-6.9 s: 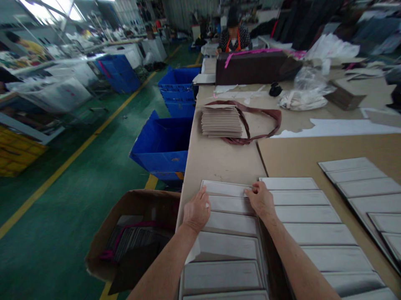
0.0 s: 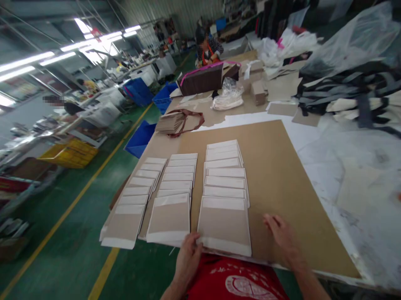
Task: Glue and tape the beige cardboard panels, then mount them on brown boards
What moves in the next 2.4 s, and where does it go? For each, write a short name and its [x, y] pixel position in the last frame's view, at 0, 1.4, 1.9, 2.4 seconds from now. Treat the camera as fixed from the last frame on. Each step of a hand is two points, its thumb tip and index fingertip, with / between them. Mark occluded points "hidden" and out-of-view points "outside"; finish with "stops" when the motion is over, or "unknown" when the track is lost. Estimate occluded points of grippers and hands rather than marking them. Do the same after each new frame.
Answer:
beige panel with brown back: [224, 225] [166, 188] [206, 201] [222, 215]
right hand: [260, 219]/[258, 218] [167, 217]/[169, 220] [221, 207]/[229, 193] [240, 211]/[245, 208]

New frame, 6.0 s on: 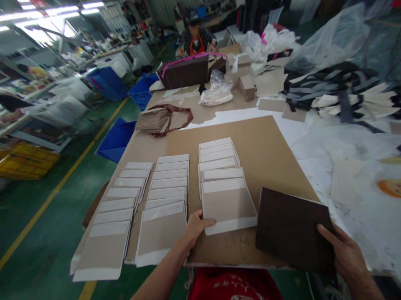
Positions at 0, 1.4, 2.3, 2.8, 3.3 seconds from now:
beige panel with brown back: [293, 229] [207, 213] hidden hidden hidden
beige panel with brown back: [229, 205] [254, 232] [238, 232] [233, 230] [228, 228]
left hand: [215, 221]/[213, 215] [219, 235]/[221, 226] [207, 242]/[207, 241] [173, 208]/[172, 205] [201, 231]/[196, 220]
right hand: [319, 225]/[321, 217] [282, 231]/[265, 231] unknown

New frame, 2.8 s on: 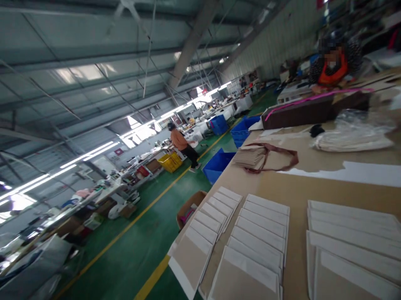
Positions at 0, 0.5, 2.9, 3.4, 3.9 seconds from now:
beige panel with brown back: [360, 282] [360, 282] hidden outside outside
left hand: [272, 270]/[267, 262] outside unknown

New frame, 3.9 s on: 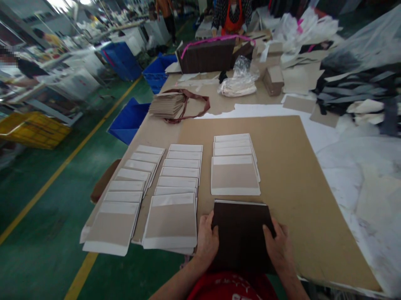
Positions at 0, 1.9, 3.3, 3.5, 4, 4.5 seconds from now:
beige panel with brown back: [235, 175] [237, 174] [238, 223] [239, 219] stops
beige panel with brown back: [233, 152] [233, 152] [233, 152] [233, 152] [234, 164] [234, 163]
left hand: [214, 228]/[215, 212] [206, 185]/[204, 183] [210, 227]/[209, 220] [213, 220]/[207, 210] [222, 208]/[218, 191] [221, 184]/[216, 175]
right hand: [266, 225]/[272, 219] [258, 186]/[258, 186] [262, 227]/[265, 223] [261, 215]/[265, 210] [252, 175]/[257, 173] unknown

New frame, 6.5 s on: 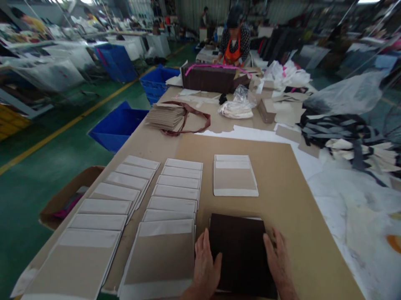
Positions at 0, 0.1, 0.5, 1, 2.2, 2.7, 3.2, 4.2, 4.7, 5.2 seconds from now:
beige panel with brown back: [240, 253] [239, 251] [240, 243] [240, 243] hidden hidden hidden hidden hidden hidden
beige panel with brown back: [235, 178] [235, 178] [235, 178] [236, 177] [245, 249] [245, 249] [245, 249] hidden hidden hidden
beige panel with brown back: [232, 158] [232, 158] [232, 158] [232, 158] [232, 158] [233, 171] [224, 167] [244, 258] [244, 260] [248, 236]
left hand: [214, 253]/[207, 230] [214, 256]/[207, 230] [219, 220]/[213, 203] unknown
right hand: [265, 238]/[270, 227] [265, 232]/[269, 222] [262, 204]/[263, 198] [256, 181]/[256, 186] [271, 236]/[273, 241] [250, 174]/[253, 175] [238, 191]/[236, 190] [266, 247]/[271, 239] [263, 238]/[263, 236] [283, 251]/[280, 229]

